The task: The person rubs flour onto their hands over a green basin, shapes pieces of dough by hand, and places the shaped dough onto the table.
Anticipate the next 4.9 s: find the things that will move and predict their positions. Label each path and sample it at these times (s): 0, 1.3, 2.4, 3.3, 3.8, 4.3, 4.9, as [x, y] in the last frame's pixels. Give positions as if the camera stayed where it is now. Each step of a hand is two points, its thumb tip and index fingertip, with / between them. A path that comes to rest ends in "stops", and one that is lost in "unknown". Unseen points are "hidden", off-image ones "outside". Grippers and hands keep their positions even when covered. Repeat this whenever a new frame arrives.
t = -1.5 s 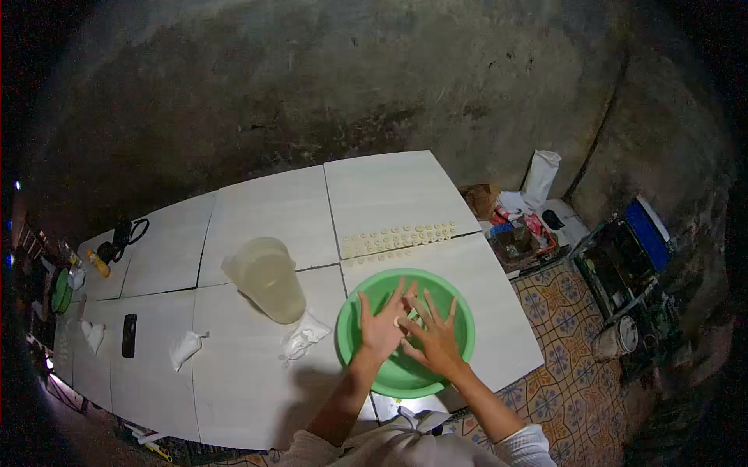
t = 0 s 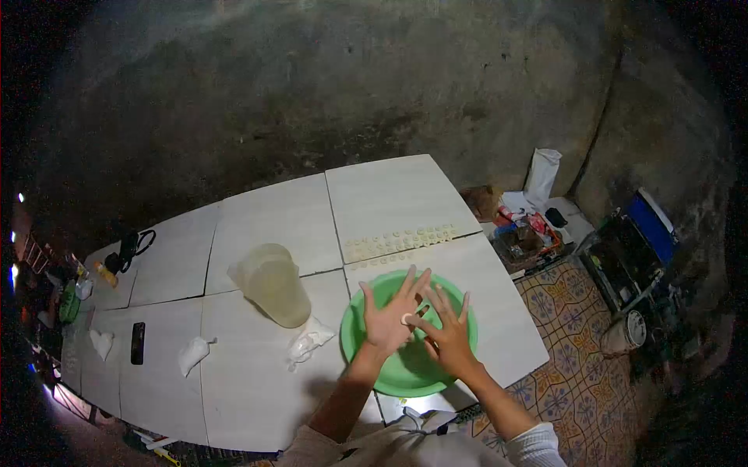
small dough piece: [406, 319] [404, 318] [426, 324] stops
left hand: [355, 279]/[415, 264] [356, 282]/[418, 268] [423, 325]/[424, 319] [417, 324]/[425, 320] [421, 319]/[424, 315] [422, 319]/[424, 312] [425, 323]/[430, 311]
right hand: [422, 336]/[404, 319] [420, 345]/[401, 323] [436, 322]/[428, 322] [429, 324]/[433, 316] stops

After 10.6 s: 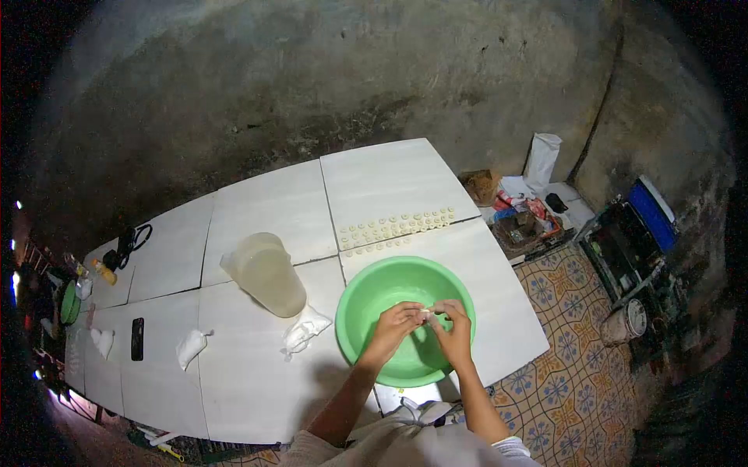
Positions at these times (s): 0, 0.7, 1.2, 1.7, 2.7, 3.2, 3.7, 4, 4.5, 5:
small dough piece: [427, 315] [426, 314] [426, 310] [429, 296] [458, 222] stops
left hand: [419, 313]/[422, 305] [417, 312]/[422, 303] [417, 309]/[423, 301] [420, 296]/[424, 288] [404, 326]/[405, 313] [406, 325]/[406, 309] [404, 326]/[402, 307] [394, 314]/[393, 304] [381, 311]/[385, 307] [379, 305]/[391, 299]
right hand: [429, 315]/[433, 308] [430, 313]/[432, 309] [428, 314]/[433, 308] [432, 299]/[434, 294] [454, 221]/[457, 223] [459, 220]/[461, 222] [463, 234]/[462, 233] [418, 298]/[414, 288] [411, 318]/[415, 317] [414, 323]/[408, 310]

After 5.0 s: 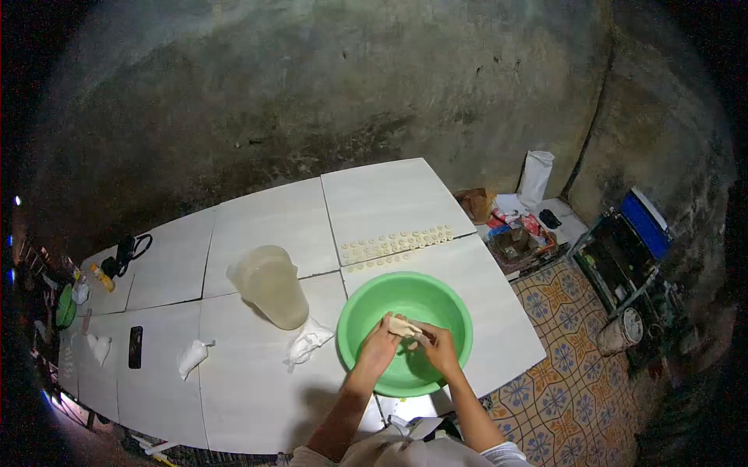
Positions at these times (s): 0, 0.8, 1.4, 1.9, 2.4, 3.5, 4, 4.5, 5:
large dough lump: [402, 327] [406, 334] [410, 333] [407, 347] [416, 337] hidden hidden hidden hidden
small dough piece: hidden hidden hidden [418, 322] [426, 316] [405, 338] hidden hidden hidden
left hand: [382, 317]/[392, 311] [408, 315]/[403, 302] [411, 324]/[416, 328] [407, 320]/[415, 331] [417, 329]/[416, 336] [387, 309]/[408, 299] [386, 310]/[421, 301] [376, 304]/[414, 293] [358, 306]/[399, 292]
right hand: [416, 332]/[410, 321] [414, 324]/[410, 310] [421, 317]/[422, 317] [416, 327]/[414, 319] [426, 317]/[428, 313] [408, 322]/[413, 303] [378, 340]/[373, 311] [375, 372]/[362, 344] [388, 360]/[382, 326]

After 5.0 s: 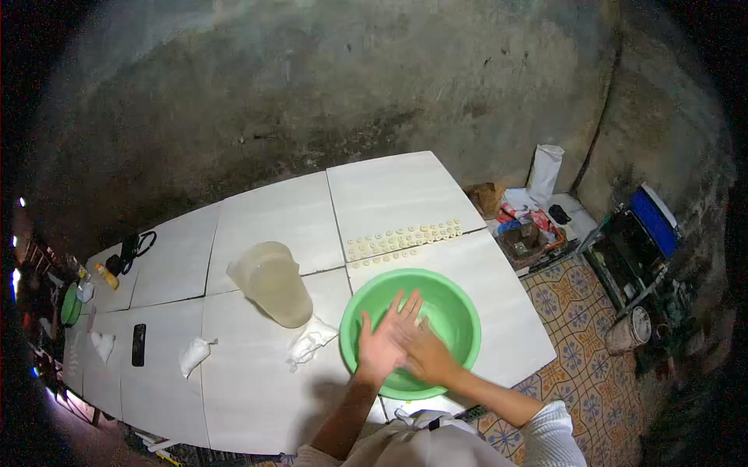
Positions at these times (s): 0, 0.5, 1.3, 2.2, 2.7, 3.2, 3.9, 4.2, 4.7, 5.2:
left hand: [362, 306]/[405, 290] [370, 305]/[412, 295] [373, 303]/[417, 294] [378, 301]/[417, 289] [372, 305]/[422, 291] unknown
right hand: [392, 362]/[387, 326] [392, 354]/[389, 314] [386, 358]/[380, 323] [387, 358]/[371, 324] [378, 344]/[375, 307] [371, 362]/[370, 320] [391, 362]/[386, 325] [379, 381]/[371, 343] [391, 382]/[380, 340] [420, 346]/[420, 325]

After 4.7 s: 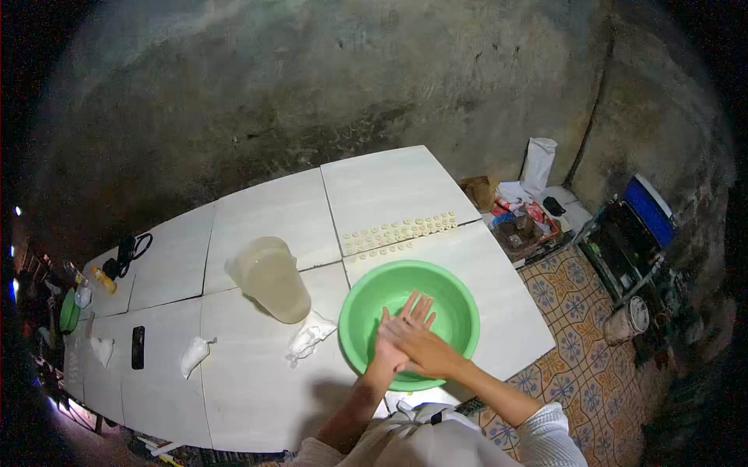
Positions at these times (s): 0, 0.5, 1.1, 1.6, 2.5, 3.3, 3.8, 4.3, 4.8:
small dough piece: hidden [402, 329] [398, 333] [399, 336] [399, 334] [414, 328] [417, 327] [419, 326] [423, 323]
left hand: [385, 304]/[419, 291] [389, 295]/[418, 286] [385, 295]/[415, 284] [378, 295]/[410, 280] [361, 292]/[416, 275] [369, 289]/[427, 276] stops
right hand: [393, 372]/[379, 331] [420, 335]/[419, 314] [409, 342]/[404, 330] [409, 345]/[402, 335] [418, 348]/[401, 334] [440, 334]/[411, 328] [439, 337]/[412, 327] [440, 337]/[419, 324] [441, 332]/[427, 320]

